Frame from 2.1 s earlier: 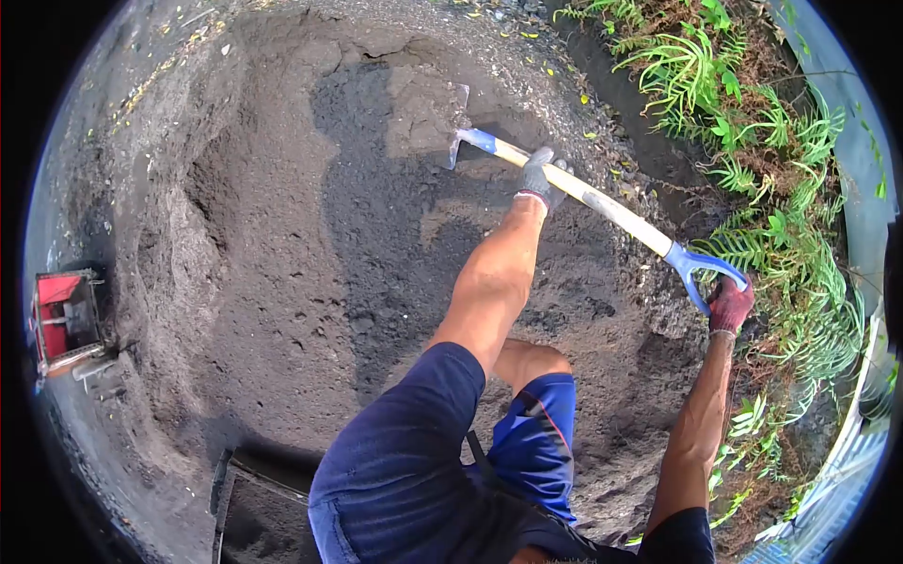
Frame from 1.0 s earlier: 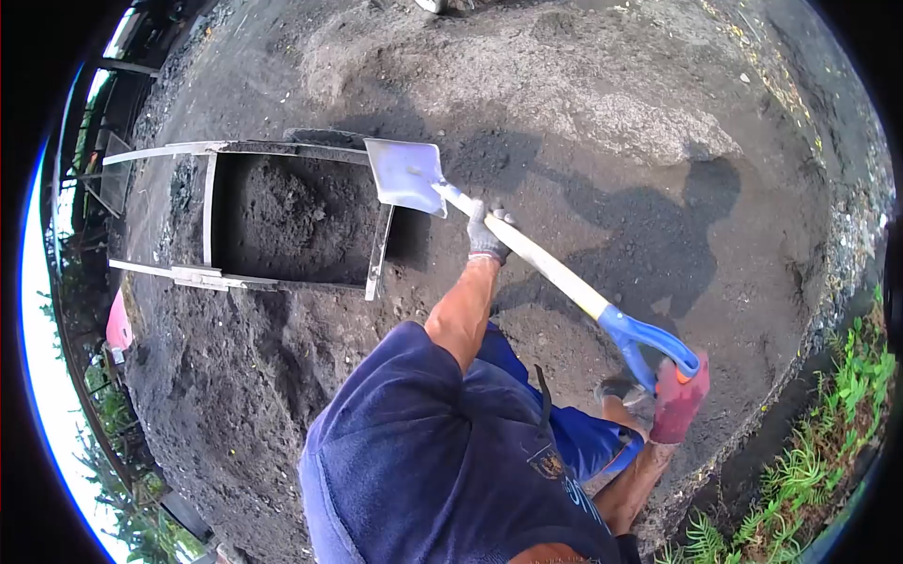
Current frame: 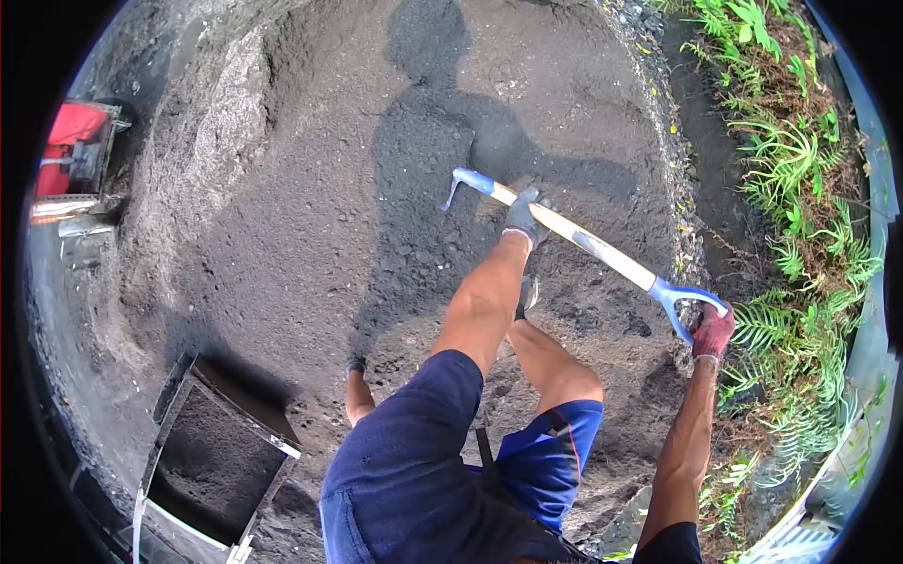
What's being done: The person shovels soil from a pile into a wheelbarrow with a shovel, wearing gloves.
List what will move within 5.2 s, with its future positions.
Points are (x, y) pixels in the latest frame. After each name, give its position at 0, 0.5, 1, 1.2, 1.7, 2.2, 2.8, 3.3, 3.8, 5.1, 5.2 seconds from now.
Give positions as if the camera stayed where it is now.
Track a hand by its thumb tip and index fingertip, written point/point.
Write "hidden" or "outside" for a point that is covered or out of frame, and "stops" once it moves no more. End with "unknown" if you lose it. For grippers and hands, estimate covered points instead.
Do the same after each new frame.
blue shovel with wooden shaft: (547, 217) (411, 313) (181, 488) (228, 399) (684, 330) (461, 291) (203, 466) (288, 361) (733, 321) (212, 473) (230, 438)
left hand: (536, 187)/(535, 194) (386, 287)/(387, 294) (177, 455)/(185, 452) (223, 364)/(233, 364) (680, 301)/(682, 310) (441, 263)/(443, 268) (199, 445)/(207, 443) (276, 323)/(289, 326) (727, 284)/(727, 293) (210, 450)/(216, 438) (230, 410)/(241, 398)
right hand: (707, 302)/(709, 302) (635, 327)/(640, 326) (208, 525)/(189, 508) (379, 417)/(386, 400) (805, 482)/(814, 462) (641, 326)/(645, 326) (250, 450)/(247, 435) (560, 431)/(572, 415) (829, 458)/(835, 449) (251, 503)/(239, 485) (310, 477)/(303, 461)

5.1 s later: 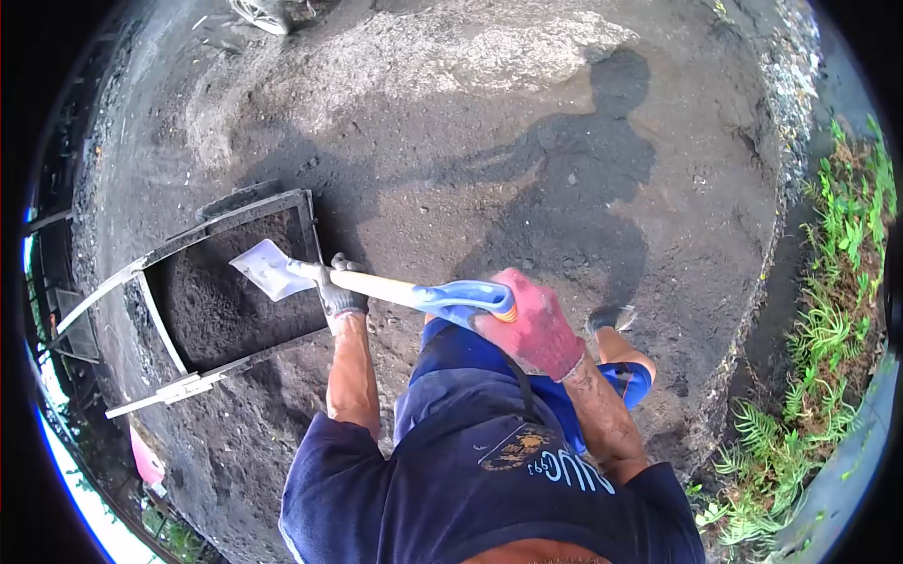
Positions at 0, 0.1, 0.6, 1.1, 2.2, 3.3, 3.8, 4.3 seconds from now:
blue shovel with wooden shaft: (353, 281) (419, 261) (688, 341) (533, 242) (676, 323) (657, 303) (342, 262) (561, 318)
left hand: (316, 265)/(337, 258) (381, 244)/(405, 241) (686, 306)/(686, 312) (525, 221)/(525, 225) (684, 304)/(681, 313) (658, 282)/(655, 285) (295, 233)/(310, 241) (559, 291)/(556, 297)
right hand: (490, 319)/(500, 295) (587, 317)/(598, 302) (763, 467)/(763, 465) (650, 306)/(652, 306) (728, 480)/(729, 480) (714, 400)/(715, 402) (481, 312)/(498, 283) (663, 455)/(663, 454)

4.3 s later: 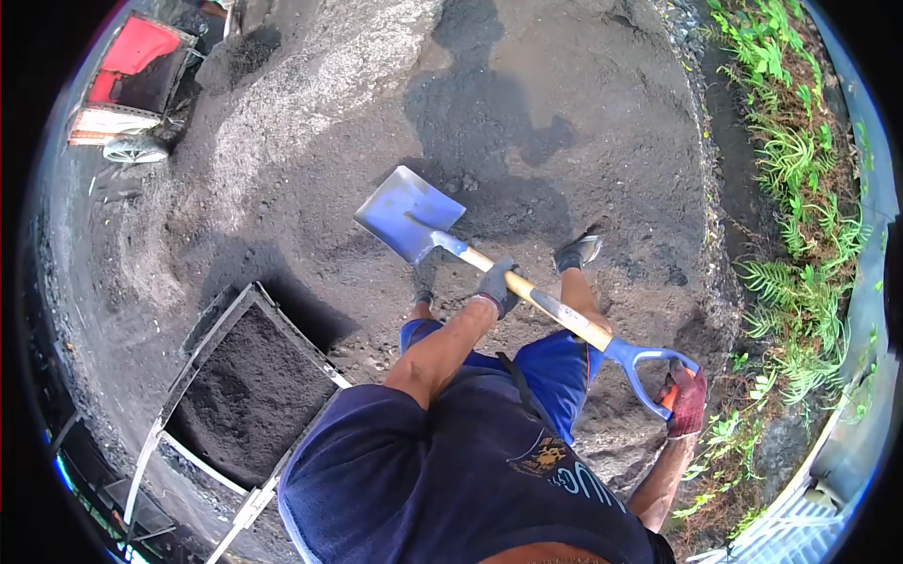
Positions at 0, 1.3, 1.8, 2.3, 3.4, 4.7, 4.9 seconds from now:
blue shovel with wooden shaft: (516, 283) (534, 298) (528, 288) (590, 439) (556, 242) (656, 243) (620, 248)
left hand: (507, 257)/(507, 264) (529, 273)/(526, 278) (541, 264)/(532, 257) (593, 486)/(601, 476) (542, 176)/(536, 192) (662, 226)/(660, 228) (616, 225)/(614, 229)
right hand: (677, 364)/(677, 362) (632, 414)/(638, 406) (547, 429)/(547, 429) (435, 428)/(432, 425) (618, 362)/(620, 363) (688, 356)/(690, 358) (697, 338)/(699, 339)

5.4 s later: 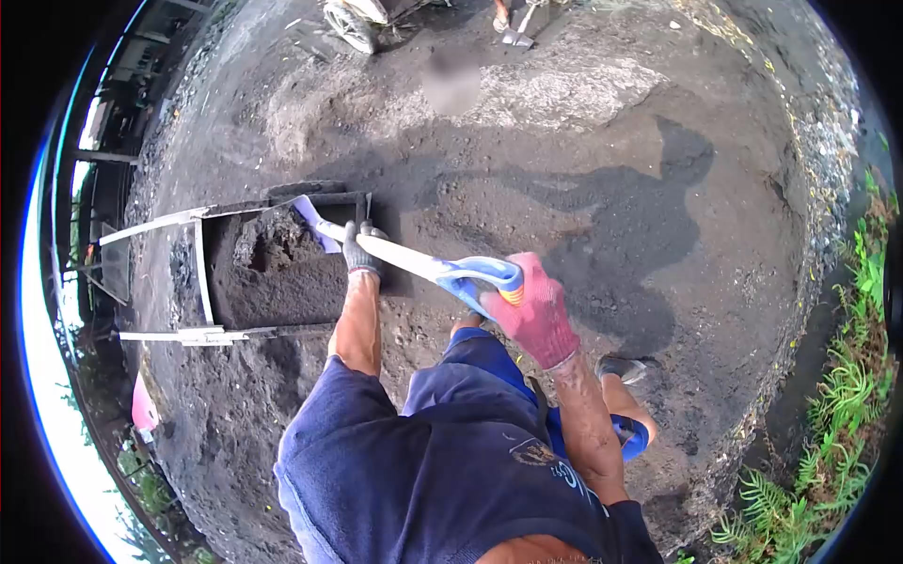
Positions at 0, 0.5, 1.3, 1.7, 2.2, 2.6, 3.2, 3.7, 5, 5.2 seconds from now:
blue shovel with wooden shaft: (378, 248) (641, 318) (771, 524) (753, 352) (721, 371) (615, 345) (374, 196) (400, 182) (521, 261) (610, 364)
left hand: (357, 222)/(368, 230) (646, 295)/(646, 303) (792, 511)/(784, 518) (763, 341)/(759, 343) (732, 359)/(728, 358) (616, 317)/(614, 323) (385, 183)/(393, 187) (410, 165)/(417, 168) (519, 238)/(525, 244) (619, 342)/(619, 350)
right hand: (508, 298)/(527, 275) (709, 480)/(711, 481) unknown

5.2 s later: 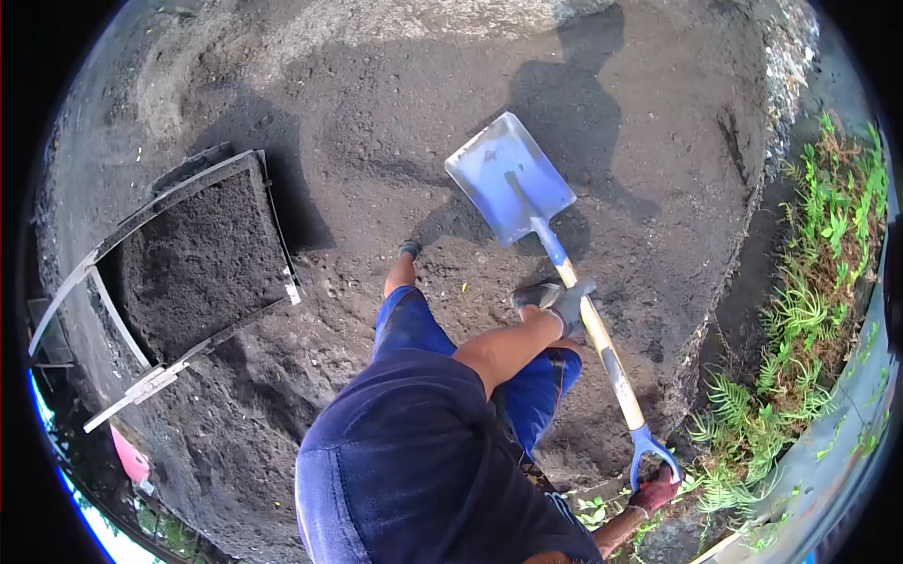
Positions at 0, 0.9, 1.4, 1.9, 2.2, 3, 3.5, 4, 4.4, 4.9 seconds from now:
blue shovel with wooden shaft: (583, 303) (461, 256) (168, 281) (282, 354) (359, 327) (310, 345) (328, 380) (419, 405) (400, 413) (448, 433)
left hand: (590, 281)/(591, 289) (451, 229)/(453, 236) (174, 221)/(188, 219) (373, 237)/(392, 230) (317, 317)/(308, 309) (270, 347)/(273, 344) (307, 329)/(311, 327) (327, 317)/(325, 312) (346, 329)/(341, 327) (347, 306)/(340, 300)
right hand: (668, 463)/(670, 462) (628, 350)/(632, 349) (376, 411)/(373, 382) (524, 563)/outside (428, 359)/(436, 349) (326, 357)/(332, 347) (397, 445)/(398, 439) (489, 451)/(501, 450) (453, 447)/(463, 444) (483, 471)/(497, 467)

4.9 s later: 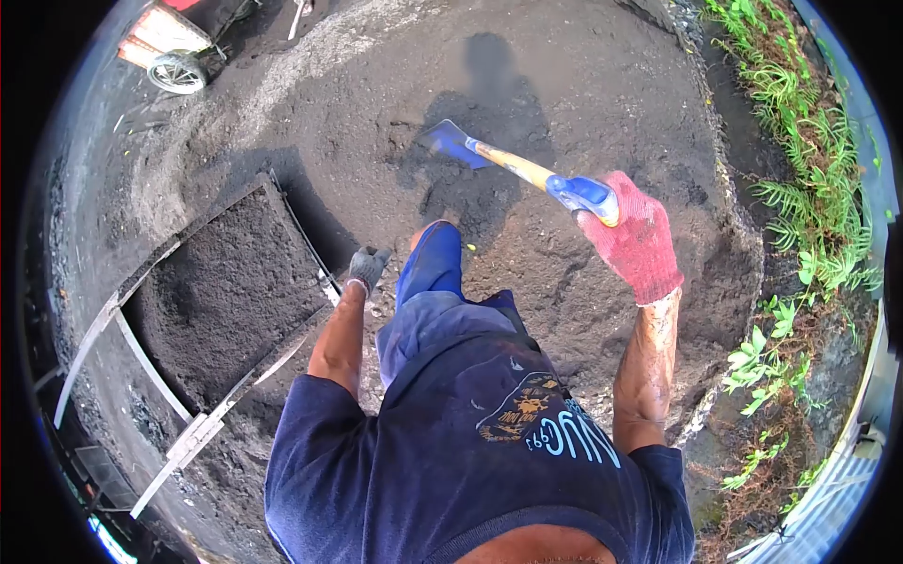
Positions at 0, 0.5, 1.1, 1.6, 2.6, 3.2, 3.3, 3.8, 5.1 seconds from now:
blue shovel with wooden shaft: (516, 165) (574, 158) (583, 150) (598, 160) (580, 165) (479, 136) (468, 137) (375, 167) (336, 199)
left hand: (386, 252)/(378, 254) (352, 287)/(345, 289) (366, 265)/(360, 267) (323, 274)/(318, 280) (373, 260)/(365, 261) (358, 303)/(356, 306) (355, 306)/(354, 309) (332, 348)/(334, 350) (398, 432)/(403, 432)
right hand: (587, 212)/(596, 190) (648, 165)/(655, 155) (648, 158)/(655, 150) (665, 177)/(673, 172) (624, 172)/(644, 164) (519, 103)/(544, 72) (520, 98)/(546, 68) (431, 125)/(453, 101) (309, 190)/(330, 174)

